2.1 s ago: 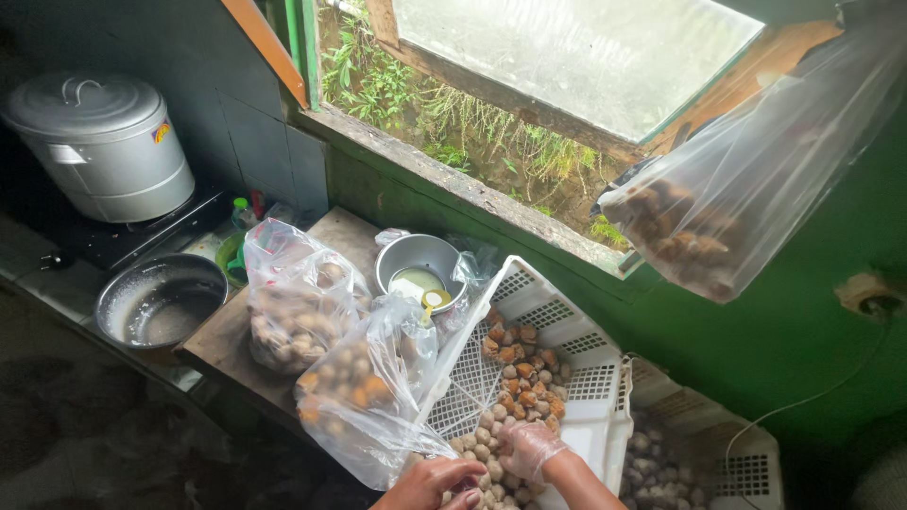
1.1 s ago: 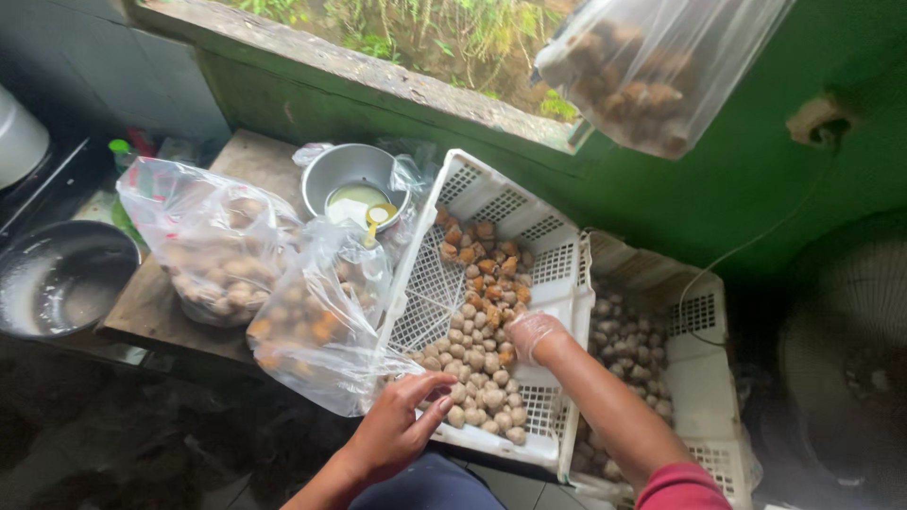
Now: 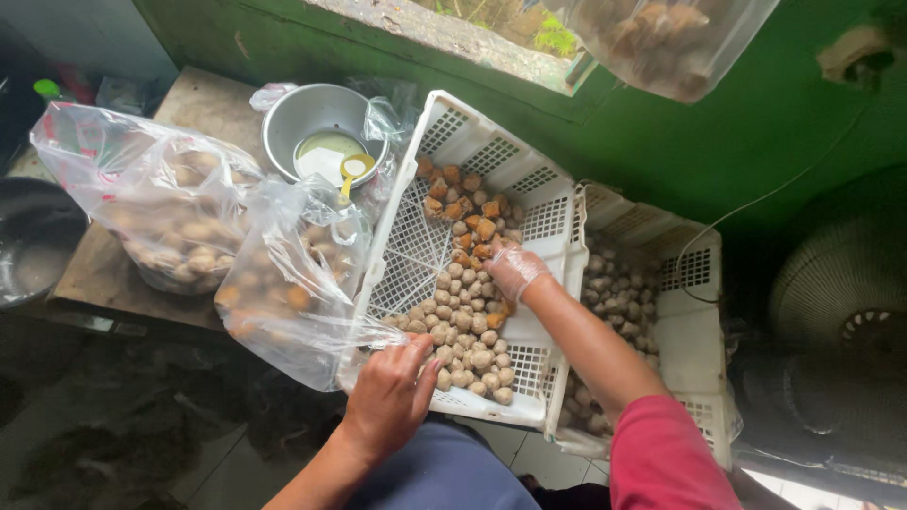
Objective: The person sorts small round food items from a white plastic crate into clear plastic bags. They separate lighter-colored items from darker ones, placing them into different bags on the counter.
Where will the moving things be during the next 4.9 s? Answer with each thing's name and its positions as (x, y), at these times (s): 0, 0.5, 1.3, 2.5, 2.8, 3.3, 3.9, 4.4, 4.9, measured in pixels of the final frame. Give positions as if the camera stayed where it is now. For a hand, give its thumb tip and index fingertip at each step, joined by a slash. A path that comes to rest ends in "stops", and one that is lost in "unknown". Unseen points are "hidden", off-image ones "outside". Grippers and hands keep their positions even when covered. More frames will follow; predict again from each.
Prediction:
clear plastic bag of mixed meatballs and orange pieces: (293, 283) (293, 283) (270, 276) (301, 261) (287, 264) (292, 253) (282, 267) (275, 274) (284, 271)
left hand: (437, 365)/(431, 342) (435, 353)/(416, 331) (252, 372)/(159, 361) (258, 342)/(276, 346) (285, 342)/(303, 343) (299, 338)/(316, 339) (266, 347)/(287, 348) (253, 348)/(273, 349) (280, 350)/(296, 352)
right hand: (492, 271)/(491, 265) (472, 264)/(448, 256) (476, 291)/(480, 267) (347, 307)/(349, 298) (277, 272)/(266, 267) (262, 269)/(256, 260) (264, 265)/(263, 254) (232, 266)/(233, 273) (260, 303)/(240, 299)

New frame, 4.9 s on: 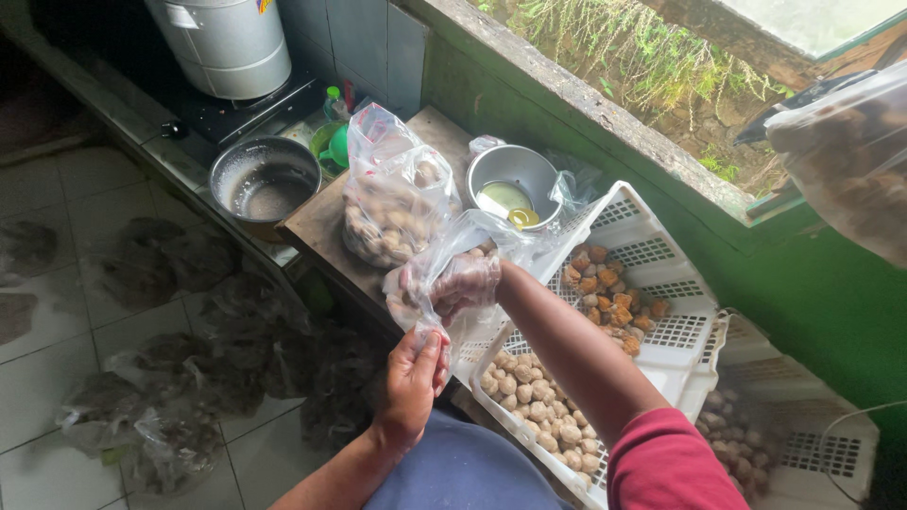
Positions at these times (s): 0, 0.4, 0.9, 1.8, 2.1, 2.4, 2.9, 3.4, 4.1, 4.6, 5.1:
clear plastic bag of mixed meatballs and orange pieces: (446, 280) (452, 278) (449, 275) (455, 280) (456, 284) (455, 284) (466, 281) (460, 264) (463, 279) (473, 276) (481, 273)
handful of pale round meatballs: hidden hidden hidden hidden hidden hidden (528, 282) (591, 411) (567, 363) (594, 389) (603, 390)
left hand: (435, 338)/(446, 346) (432, 333)/(445, 343) (454, 342)/(464, 351) (431, 322)/(444, 331) (438, 340)/(450, 349) (431, 340)/(444, 350) (435, 328)/(449, 336) (463, 321)/(474, 329) (414, 343)/(429, 352) (428, 341)/(441, 349) (437, 344)/(450, 352)
right hand: (426, 296)/(409, 288) (472, 287)/(475, 285) (472, 286)/(463, 284) (455, 275)/(460, 273) (456, 281)/(460, 278) (450, 286)/(454, 283) (521, 294)/(505, 275) (597, 408)/(591, 379) (630, 353)/(574, 324) (662, 377)/(603, 353) (673, 375)/(607, 353)

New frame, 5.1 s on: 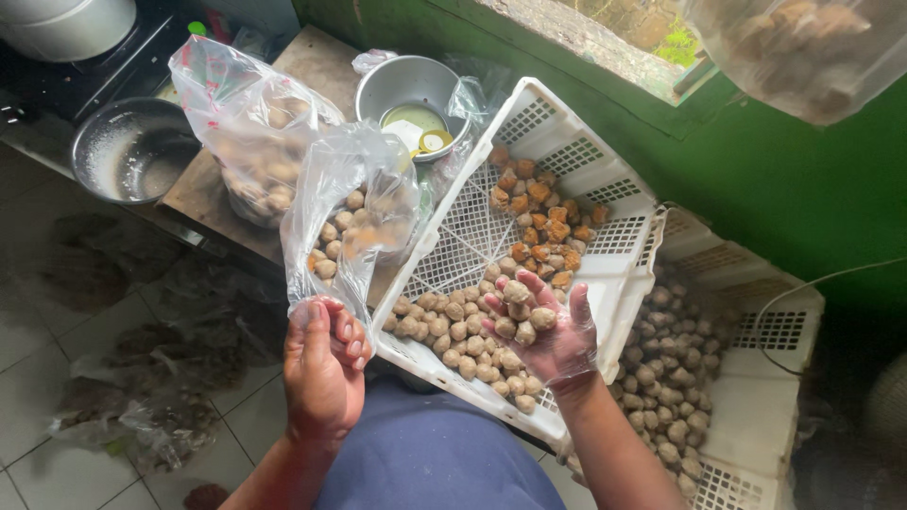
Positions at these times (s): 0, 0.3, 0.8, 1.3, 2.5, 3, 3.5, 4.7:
clear plastic bag of mixed meatballs and orange pieces: (353, 217) (349, 224) (351, 220) (346, 212) (308, 171) (137, 246) (89, 192) (328, 209)
handful of pale round meatballs: (522, 315) (513, 310) (471, 332) hidden hidden hidden hidden hidden
left hand: (314, 305)/(332, 311) (299, 310)/(320, 315) (290, 299)/(309, 307) (297, 255)/(328, 254) outside/(212, 15) outside outside (456, 316)/(454, 304)
right hand: (588, 286)/(524, 274) (577, 278)/(512, 271) (463, 318)/(465, 291) (343, 159)/(344, 139) unknown

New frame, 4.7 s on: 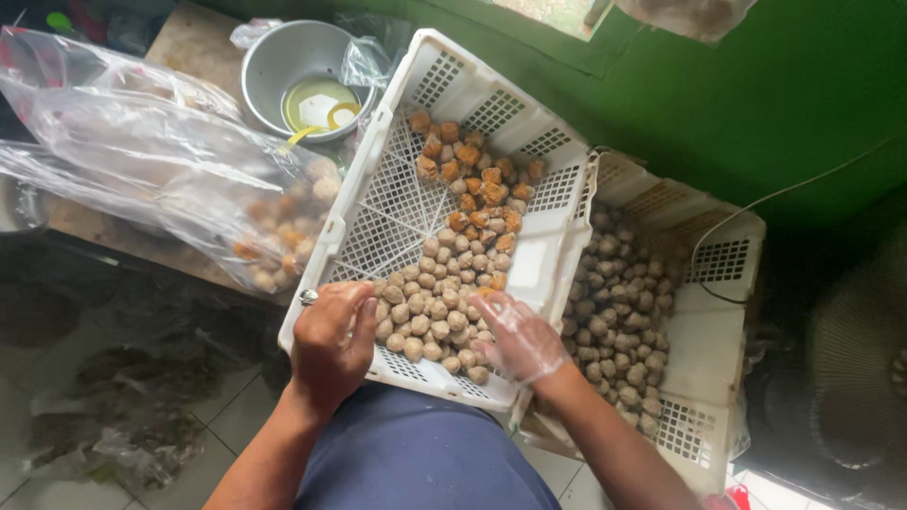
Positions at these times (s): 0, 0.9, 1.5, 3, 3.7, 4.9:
left hand: (374, 300)/(369, 287) (412, 321)/(396, 321) (411, 317)/(393, 320) stops
right hand: (473, 339)/(475, 296) (466, 230)/(452, 214) (455, 209)/(452, 196) (451, 194)/(466, 178) (475, 159)/(486, 142) (475, 187)/(479, 169)

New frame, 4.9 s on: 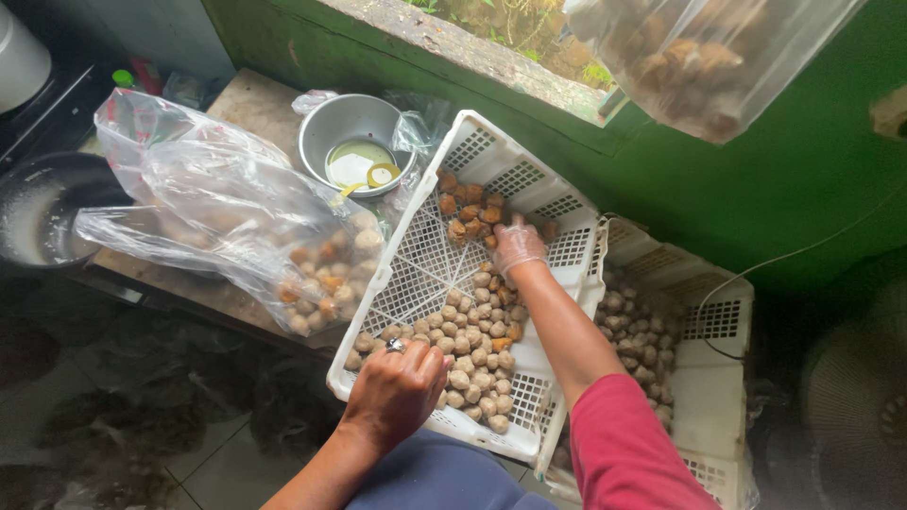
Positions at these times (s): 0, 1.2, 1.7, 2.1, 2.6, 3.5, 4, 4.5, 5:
right hand: (494, 247)/(497, 231) (474, 260)/(478, 238) (515, 233)/(516, 220) (501, 258)/(503, 244) (502, 257)/(501, 252) (498, 283)/(487, 269) (509, 213)/(512, 204) (510, 265)/(512, 245) (496, 266)/(499, 249)

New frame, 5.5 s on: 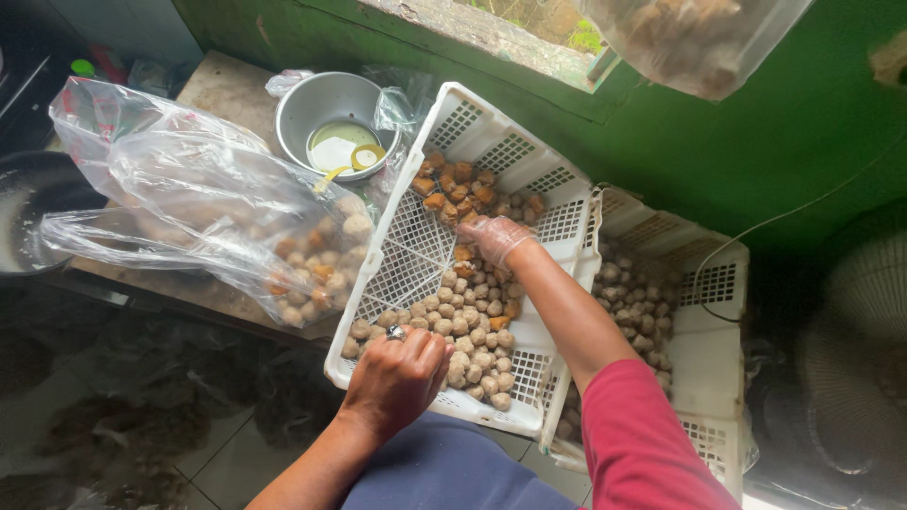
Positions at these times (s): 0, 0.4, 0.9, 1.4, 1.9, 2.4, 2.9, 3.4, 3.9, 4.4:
left hand: (449, 351)/(434, 357) (452, 353)/(434, 359) (451, 354)/(433, 359) (421, 346)/(421, 321) (414, 335)/(404, 331) stops
right hand: (485, 244)/(460, 232) (472, 234)/(462, 223) (456, 232)/(460, 219) (463, 302)/(461, 287) (442, 274)/(441, 257) (497, 260)/(495, 240) (506, 195)/(519, 177) (479, 267)/(485, 246) (432, 330)/(431, 292) (464, 356)/(440, 330)

